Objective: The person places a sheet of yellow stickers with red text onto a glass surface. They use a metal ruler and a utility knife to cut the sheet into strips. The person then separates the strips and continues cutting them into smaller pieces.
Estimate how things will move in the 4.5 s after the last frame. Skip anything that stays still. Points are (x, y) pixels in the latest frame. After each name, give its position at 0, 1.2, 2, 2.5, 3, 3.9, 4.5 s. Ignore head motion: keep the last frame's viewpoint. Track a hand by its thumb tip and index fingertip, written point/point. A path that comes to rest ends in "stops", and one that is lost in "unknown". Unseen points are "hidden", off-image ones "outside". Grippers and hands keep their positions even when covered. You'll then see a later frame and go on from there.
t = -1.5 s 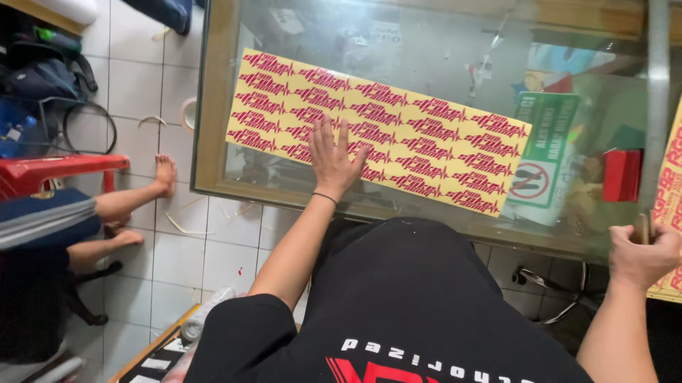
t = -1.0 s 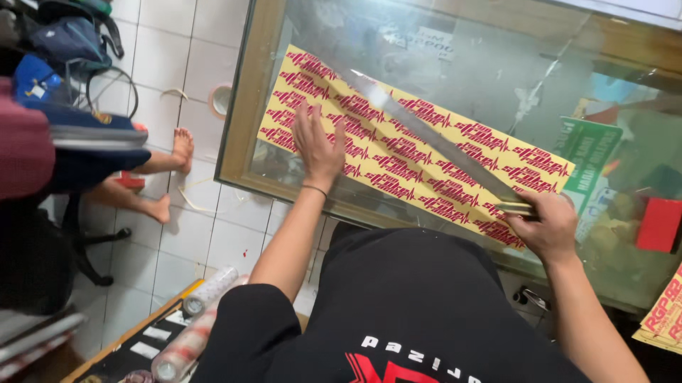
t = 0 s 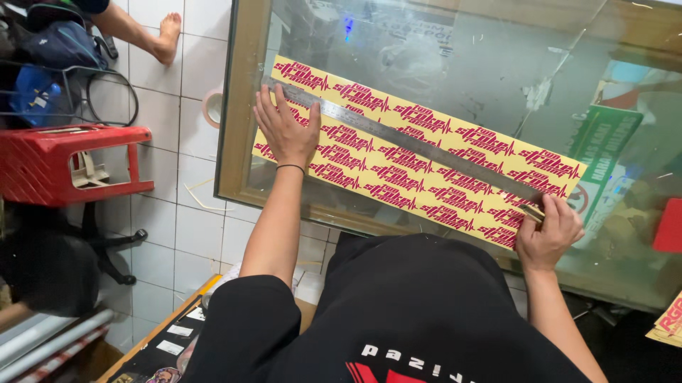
yellow sticker sheet with red two stroke racing logos: (413, 156) (413, 156) (413, 156) (396, 136) (384, 96) (405, 113) (416, 151)
long metal ruler: (405, 143) (418, 134) (419, 135) (390, 136) (365, 124) (439, 88) (388, 106)
slim utility knife: (532, 213) (537, 209) (520, 175) (516, 179) (469, 179) (502, 174) (494, 172)
left hand: (314, 104)/(278, 85) (328, 101)/(284, 82) (322, 102)/(282, 83) (340, 151)/(317, 124) (334, 166)/(318, 134) (426, 168)/(407, 139) (446, 209)/(428, 175)
right hand: (538, 211)/(544, 197) (544, 211)/(558, 193) (513, 184)/(524, 166) (508, 192)/(519, 171) (468, 195)/(475, 176) (479, 180)/(493, 158) (488, 179)/(491, 160)

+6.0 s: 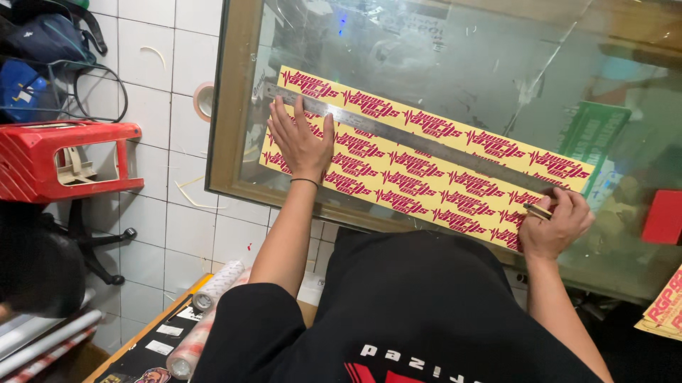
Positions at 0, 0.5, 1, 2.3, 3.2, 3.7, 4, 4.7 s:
left hand: (327, 116)/(301, 98) (332, 115)/(289, 95) (339, 114)/(296, 95) stops
right hand: (548, 201)/(554, 190) (562, 202)/(562, 194) (566, 203)/(568, 187) (562, 203)/(567, 187) (559, 206)/(565, 186) (557, 206)/(565, 187) (555, 207)/(566, 186) (544, 198)/(568, 185)

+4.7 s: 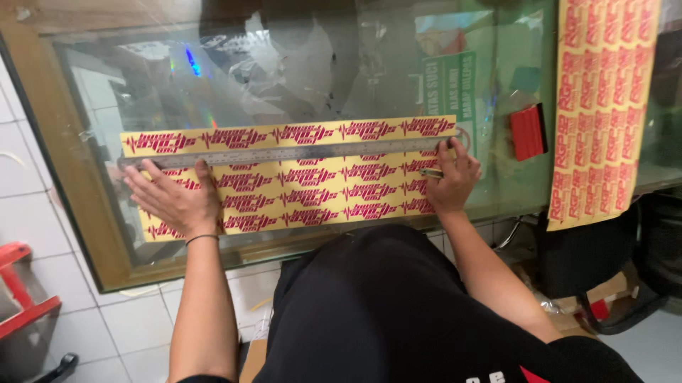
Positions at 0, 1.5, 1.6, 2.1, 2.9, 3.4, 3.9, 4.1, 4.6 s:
long metal ruler: (293, 153) (295, 154) (297, 154) (297, 156) (295, 155) (292, 154) (289, 153) (281, 156) (238, 164)
slim utility knife: (432, 173) (431, 173) (431, 174) (432, 174) (433, 174) (432, 175) (434, 173) (458, 164) (211, 139)
left hand: (199, 162)/(142, 161) (205, 161)/(145, 161) (205, 160)/(143, 161) (197, 163)/(139, 165) (198, 162)/(138, 165) (222, 159)/(143, 164) (227, 158)/(141, 164) (223, 161)/(135, 166) (219, 162)/(132, 171)
right hand: (427, 161)/(440, 142) (436, 161)/(435, 146) (436, 160)/(435, 145) (441, 169)/(437, 146) (441, 166)/(437, 145) (440, 161)/(436, 145) (440, 159)/(437, 145) (461, 149)/(456, 133) (222, 154)/(209, 139)

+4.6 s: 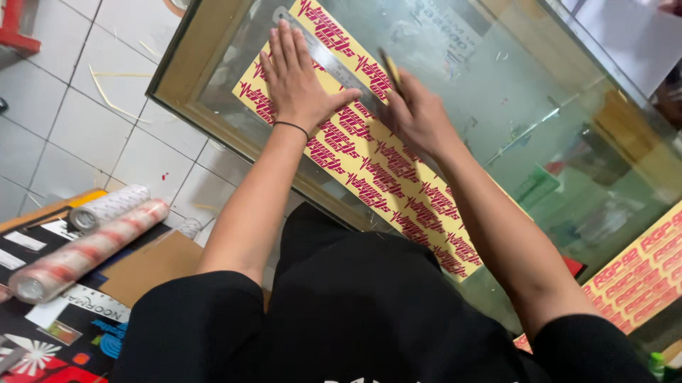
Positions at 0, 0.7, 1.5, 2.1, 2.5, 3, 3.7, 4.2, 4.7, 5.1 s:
long metal ruler: (375, 106) (367, 106) (335, 70) (392, 126) (384, 120) (392, 133) (377, 121) (373, 114) (369, 112) (380, 116)
slim utility knife: (392, 72) (307, 19) (340, 61) (352, 63) (341, 54) (344, 70) (383, 106) (376, 95) (396, 125) (429, 150)
left hand: (364, 91)/(294, 29) (360, 92)/(290, 27) (354, 85)/(294, 27) (354, 83)/(312, 38) (379, 106)/(319, 55) (368, 104)/(317, 56) (362, 97)/(314, 49) (405, 141)/(344, 91) (407, 140)/(348, 88) (411, 141)/(353, 92)
right hand: (391, 92)/(386, 70) (319, 31)/(336, 46) (352, 73)/(365, 82) (367, 77)/(383, 83) (355, 66)/(371, 72) (356, 79)/(369, 87) (391, 117)/(404, 132) (387, 106)/(400, 115) (403, 131)/(415, 142) (440, 161)/(450, 168)

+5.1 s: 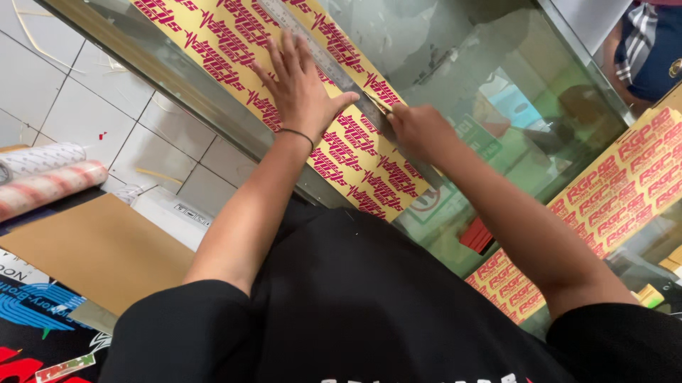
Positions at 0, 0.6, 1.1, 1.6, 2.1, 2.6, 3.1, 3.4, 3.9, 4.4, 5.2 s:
long metal ruler: (328, 64) (320, 55) (307, 41) (313, 41) (304, 37) (309, 42) (307, 41) (307, 40) (305, 40) (308, 44) (299, 50)
slim utility knife: (379, 105) (373, 90) (375, 90) (375, 85) (376, 93) (376, 95) (376, 93) (376, 95) (394, 122) (442, 174) (405, 83)
left hand: (361, 93)/(300, 35) (386, 120)/(332, 61) (377, 122)/(333, 64) (380, 117)/(331, 56) (369, 117)/(334, 64) (383, 127)/(334, 67) (381, 124)/(333, 66) (381, 125)/(334, 67) (383, 123)/(334, 67) (386, 120)/(331, 62) (364, 130)/(329, 78)
right hand: (390, 116)/(401, 126) (401, 107)/(405, 109) (399, 113)/(399, 115) (385, 99)/(395, 104) (398, 110)/(400, 115) (389, 116)/(390, 119) (387, 103)/(388, 112) (389, 106)/(390, 117) (406, 128)/(403, 142) (447, 186)/(455, 190) (383, 107)/(409, 93)

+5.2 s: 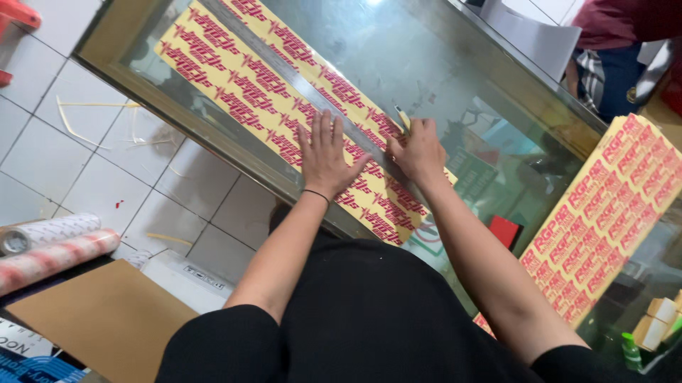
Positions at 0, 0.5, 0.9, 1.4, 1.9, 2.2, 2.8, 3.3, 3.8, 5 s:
long metal ruler: (314, 98) (307, 93) (300, 85) (310, 91) (332, 108) (333, 109) (343, 106) (341, 106) (338, 105) (328, 94)
slim utility knife: (404, 119) (402, 108) (393, 113) (415, 129) (403, 155) (404, 154) (402, 145) (402, 144) (409, 157) (468, 139)
left hand: (373, 158)/(340, 119) (368, 157)/(339, 119) (366, 157)/(336, 117) (388, 169)/(352, 128) (404, 181)/(368, 140) (405, 179)/(368, 140) (421, 179)/(380, 141) (424, 181)/(381, 141) (417, 182)/(382, 141) (418, 178)/(386, 144)
right hand: (387, 140)/(408, 128) (394, 121)/(403, 124) (383, 131)/(392, 132) (415, 149)/(417, 132) (414, 169)/(411, 157) (414, 168)/(413, 156) (417, 149)/(424, 156) (421, 148)/(424, 158) (421, 169)/(418, 162) (444, 153)/(474, 129)

